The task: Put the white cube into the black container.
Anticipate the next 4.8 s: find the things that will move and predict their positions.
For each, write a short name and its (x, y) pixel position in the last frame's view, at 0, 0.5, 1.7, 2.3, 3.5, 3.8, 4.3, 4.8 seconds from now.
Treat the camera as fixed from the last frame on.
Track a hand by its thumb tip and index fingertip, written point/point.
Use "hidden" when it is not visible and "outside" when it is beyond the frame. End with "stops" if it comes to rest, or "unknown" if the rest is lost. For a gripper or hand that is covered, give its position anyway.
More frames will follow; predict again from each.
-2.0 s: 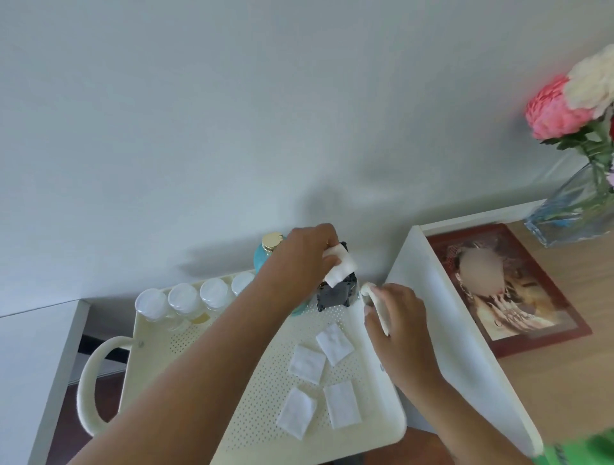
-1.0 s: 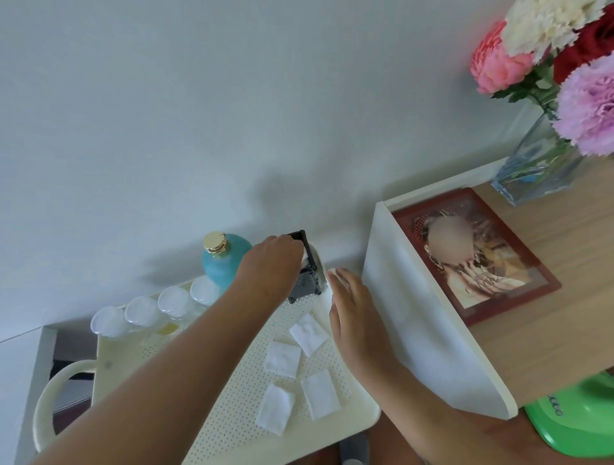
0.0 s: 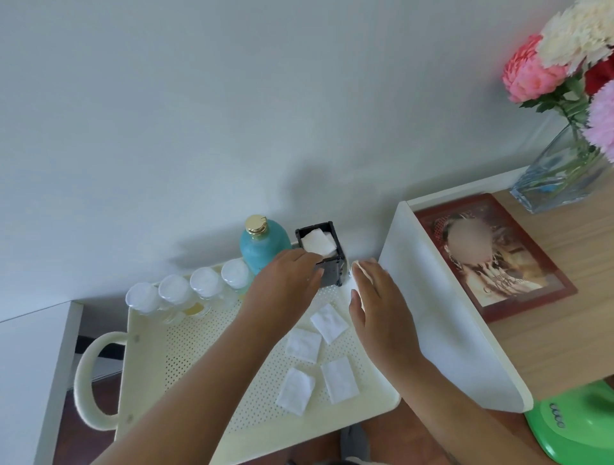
white square cotton pad: (340, 380) (340, 380) (312, 244) (316, 238) hidden hidden hidden hidden
white square cotton pad: (296, 391) (296, 391) (292, 392) (293, 387) (333, 236) (336, 237) (324, 233) (318, 238)
left hand: (319, 269)/(318, 264) (296, 379)/(298, 359) (286, 377)/(290, 370) (282, 380)/(286, 375) (308, 233)/(319, 221) (314, 238)/(324, 225) (347, 264)/(333, 233) (353, 262)/(330, 242)
right hand: (358, 293)/(358, 270) (331, 377)/(322, 361) (319, 239)/(318, 243) (315, 255)/(316, 258) (360, 294)/(360, 270) stops

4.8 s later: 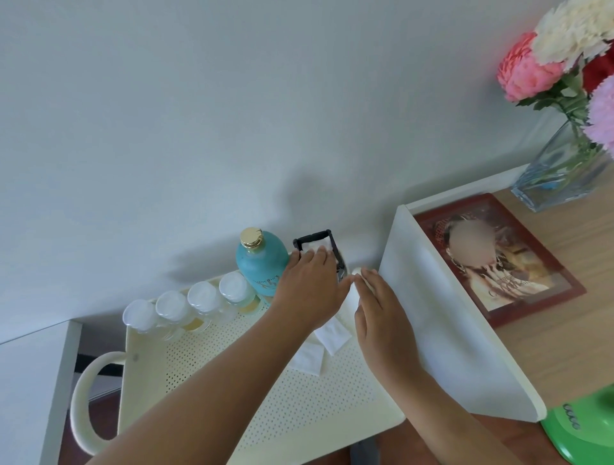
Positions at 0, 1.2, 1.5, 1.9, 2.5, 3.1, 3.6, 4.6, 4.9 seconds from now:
white square cotton pad: (332, 335) (321, 331) (323, 331) (318, 312) (314, 250) (314, 252) hidden hidden hidden
white square cotton pad: (308, 358) (311, 356) (312, 362) (302, 355) (280, 339) (280, 328) (333, 243) (328, 247) (321, 243)
left hand: (353, 271)/(329, 251) (303, 365)/(303, 342) (302, 371)/(303, 362) (289, 364)/(291, 355) (268, 352)/(268, 340) (269, 341)/(269, 328) (306, 240)/(321, 230) (314, 279)/(321, 242) (335, 269)/(331, 244)
right hand: (364, 305)/(358, 280) (327, 336)/(326, 333) (324, 332)/(322, 332) (321, 314)/(319, 309) (318, 253)/(327, 269) (310, 272)/(317, 251) (354, 292)/(356, 261) (357, 291)/(354, 265) (357, 292)/(353, 268)

